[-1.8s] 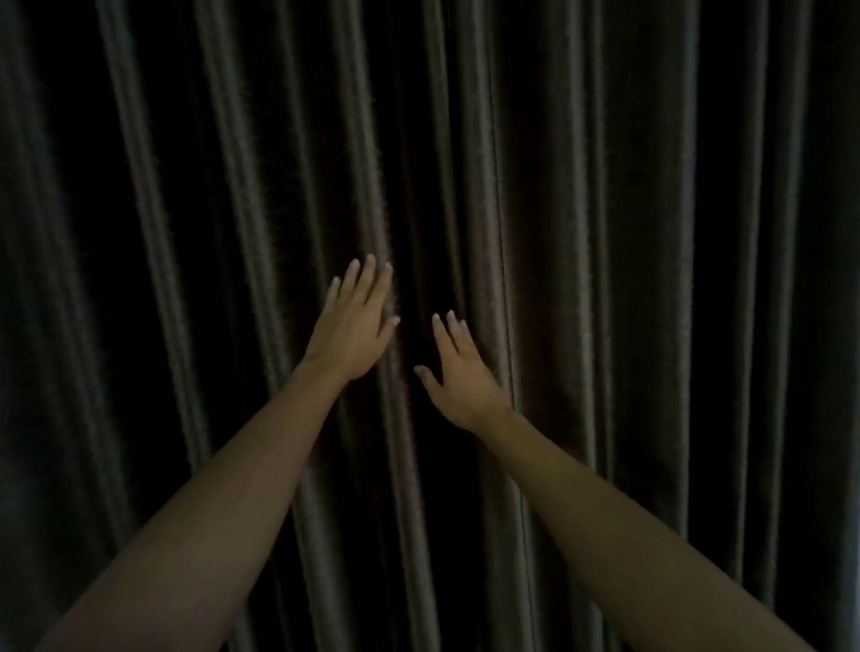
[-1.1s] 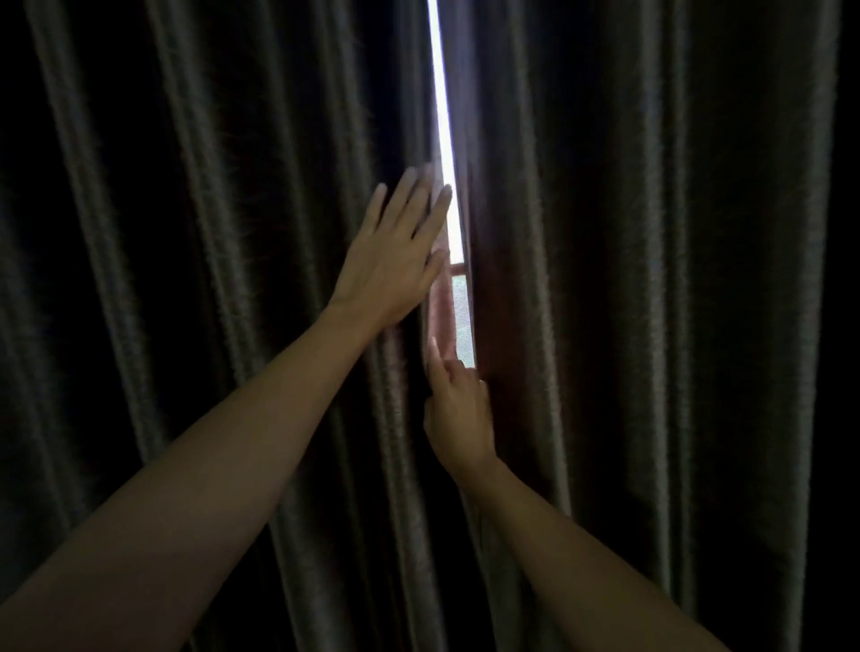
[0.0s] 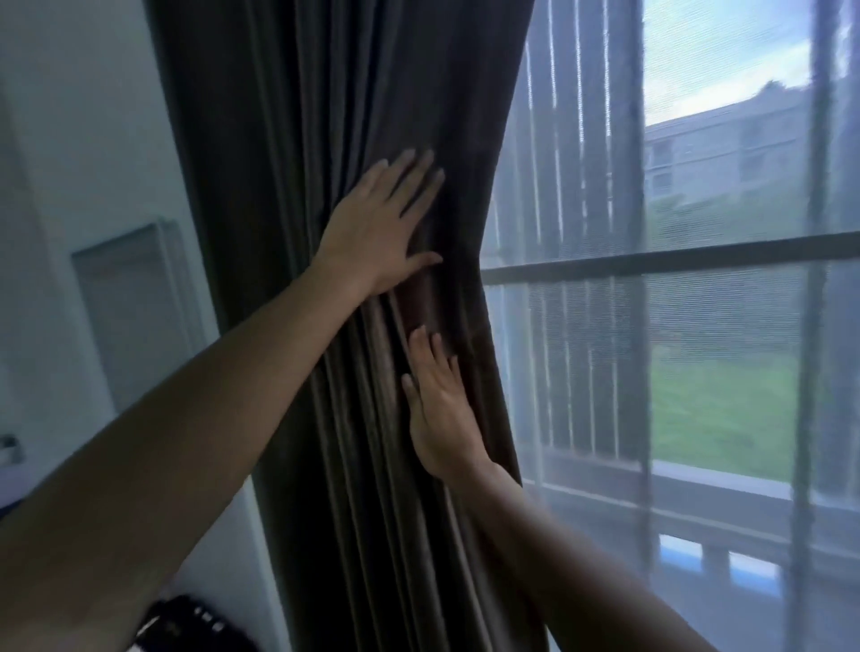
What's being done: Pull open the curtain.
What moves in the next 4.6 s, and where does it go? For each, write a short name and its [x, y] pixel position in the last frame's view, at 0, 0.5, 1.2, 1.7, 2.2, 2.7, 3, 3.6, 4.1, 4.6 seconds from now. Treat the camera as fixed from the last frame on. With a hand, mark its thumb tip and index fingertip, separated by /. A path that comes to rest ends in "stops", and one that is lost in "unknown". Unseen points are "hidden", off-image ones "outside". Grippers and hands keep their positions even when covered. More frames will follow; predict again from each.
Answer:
brown curtain panel: [370, 323] [279, 305] [230, 338] [245, 377] [339, 433] hidden hidden hidden hidden hidden
left hand: [442, 253]/[438, 166] [299, 273]/[289, 200] [237, 290]/[221, 232] [303, 262]/[295, 209] [691, 262]/[680, 171] outside unknown
right hand: [411, 376]/[420, 330] [280, 360]/[285, 324] [231, 370]/[237, 348] [306, 395]/[331, 346] [722, 480]/[760, 391] outside outside unknown

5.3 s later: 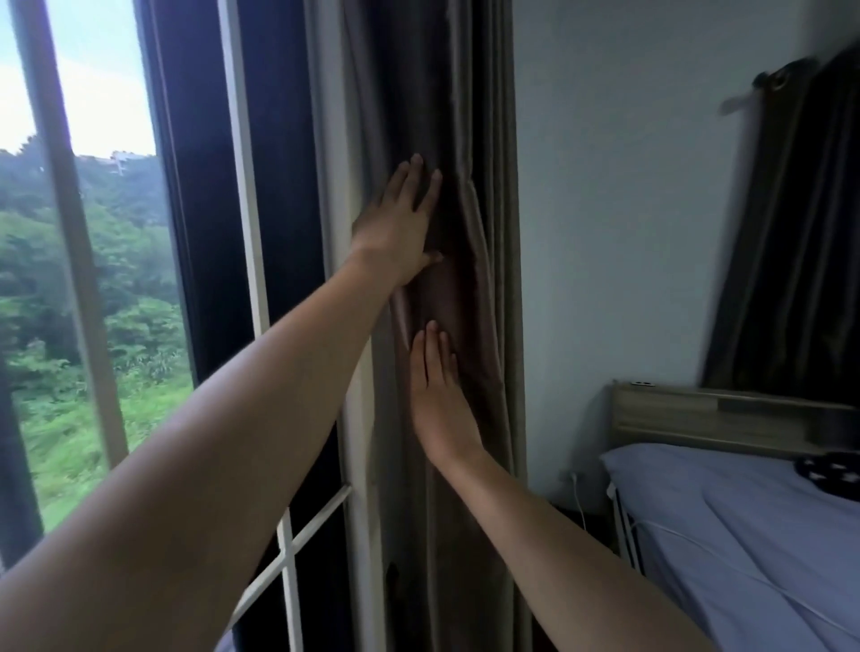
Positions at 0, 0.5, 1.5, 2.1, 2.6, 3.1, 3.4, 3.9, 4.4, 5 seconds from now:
brown curtain panel: [457, 309] [429, 341] [350, 516] [413, 523] [396, 553] [398, 592] [403, 610] [389, 640] [375, 516] [381, 581]
left hand: [439, 252]/[434, 165] [362, 264]/[382, 184] [201, 272]/[186, 129] [357, 381]/[320, 289] [295, 576]/[320, 452] [281, 620]/[331, 485] [313, 615]/[316, 502] [296, 621]/[293, 494] [258, 630]/[292, 501] [283, 602]/[316, 483]
right hand: [435, 392]/[428, 334] [352, 459]/[373, 375] [498, 465]/[503, 384] [490, 361]/[487, 319] [397, 468]/[432, 384] outside/[415, 651] outside outside [400, 477]/[447, 393] outside/[404, 648]

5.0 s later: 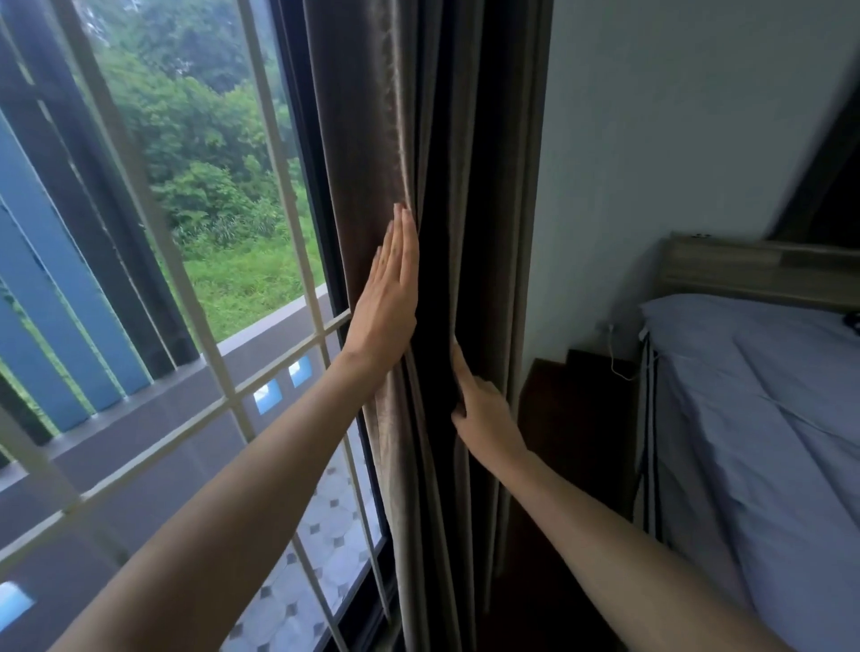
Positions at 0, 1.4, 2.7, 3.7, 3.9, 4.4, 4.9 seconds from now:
brown curtain panel: [443, 296] [448, 283] [455, 307] [448, 259] [450, 260] [447, 271] [452, 276]
left hand: [382, 298]/[401, 217] [369, 303]/[375, 216] [437, 272]/[408, 219] [406, 293]/[404, 221] [412, 295]/[404, 220] [416, 297]/[402, 218] [455, 282]/[406, 225]
right hand: [452, 405]/[458, 337] [492, 259]/[518, 198] [437, 430]/[421, 380] [492, 286]/[514, 229] [476, 340]/[477, 289] [452, 407]/[439, 355] [441, 426]/[432, 382]

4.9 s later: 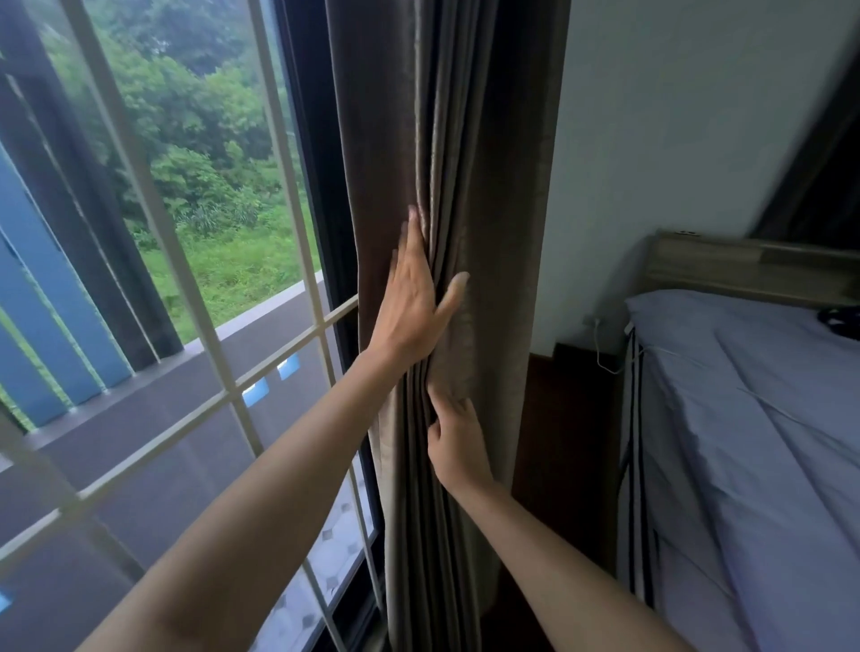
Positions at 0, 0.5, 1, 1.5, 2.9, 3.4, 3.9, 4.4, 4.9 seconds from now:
brown curtain panel: [454, 269] [466, 272] [461, 245] [449, 247] [449, 296] [458, 289] [450, 281] [433, 282] [430, 297]
left hand: [458, 275]/[410, 215] [440, 270]/[422, 215] [441, 273]/[435, 209] [454, 275]/[440, 209] [460, 366]/[428, 339] [485, 367]/[440, 331] [452, 360]/[448, 358] [446, 364]/[443, 360] [458, 353]/[439, 356]
right hand: [440, 419]/[431, 375] [463, 362]/[486, 311] [505, 255]/[526, 214] [481, 366]/[461, 332] [477, 384]/[474, 376] [476, 378]/[467, 374] [451, 375]/[462, 378] [446, 378]/[447, 376] [440, 379]/[431, 376]

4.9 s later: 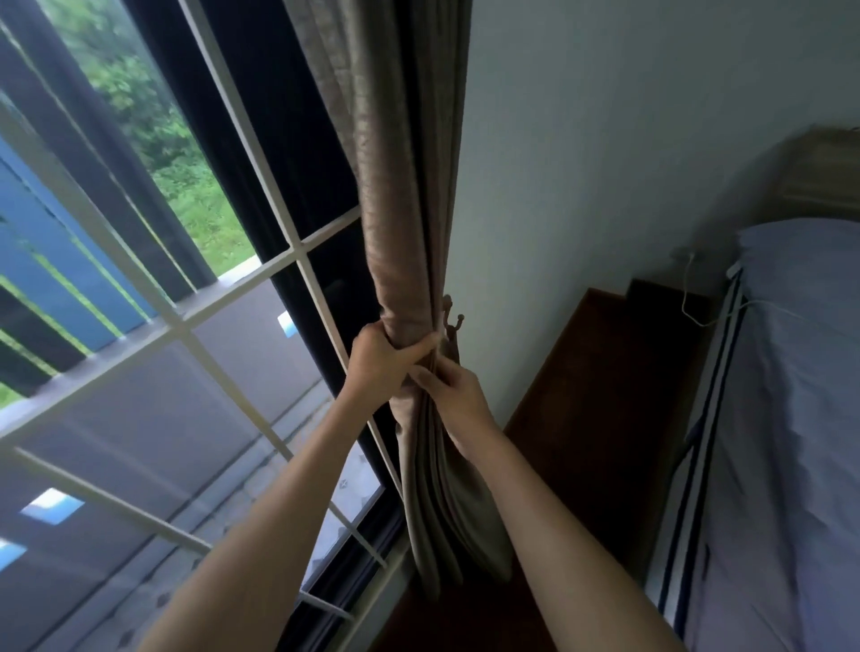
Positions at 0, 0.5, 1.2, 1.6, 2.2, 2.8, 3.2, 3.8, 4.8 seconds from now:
brown curtain panel: [407, 255] [392, 260] [400, 262] [408, 238] [413, 245] [422, 249] [421, 249] [442, 259] [438, 251]
brown fabric curtain tieback: [451, 347] [451, 347] [485, 383] [442, 441] [350, 483] [390, 455] [394, 458] [439, 506] hidden
left hand: [438, 337]/[417, 337] [422, 326]/[399, 340] [435, 327]/[414, 335] [440, 327]/[415, 327] [443, 325]/[404, 318] [452, 337]/[432, 329] [455, 340]/[432, 331] [414, 407]/[415, 395] [479, 380]/[444, 346]
right hand: [413, 370]/[406, 362] [451, 358]/[461, 338] [456, 362]/[463, 354] [444, 399]/[449, 397] [428, 397]/[414, 382] [434, 374]/[444, 337] [436, 374]/[442, 379] [452, 370]/[458, 361] [490, 365]/[478, 350]

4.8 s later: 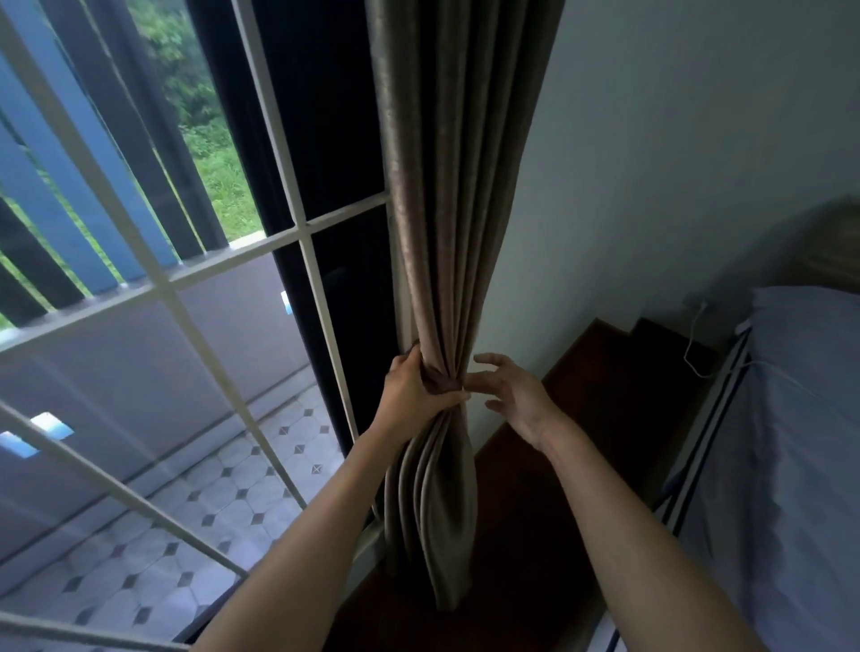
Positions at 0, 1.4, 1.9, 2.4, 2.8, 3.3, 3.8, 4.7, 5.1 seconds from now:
brown curtain panel: [447, 255] [458, 254] [444, 266] [424, 281] [421, 284] [407, 287] stops
brown fabric curtain tieback: hidden [508, 339] [532, 422] [454, 479] [424, 450] [383, 411] [354, 432] stops
left hand: [466, 392]/[437, 351] [471, 386]/[457, 367] [466, 395]/[443, 364] [440, 405]/[436, 420] [431, 412]/[425, 415] [350, 416]/[372, 393] [364, 456]/[372, 470] [307, 458]/[327, 472] [325, 438]/[346, 444]
right hand: [480, 379]/[470, 362] [524, 334]/[532, 318] [512, 439]/[509, 412] [442, 513]/[445, 508] [450, 390]/[444, 401] [395, 419]/[395, 415] [375, 431]/[374, 425] [357, 459]/[372, 450] [349, 456]/[365, 455]

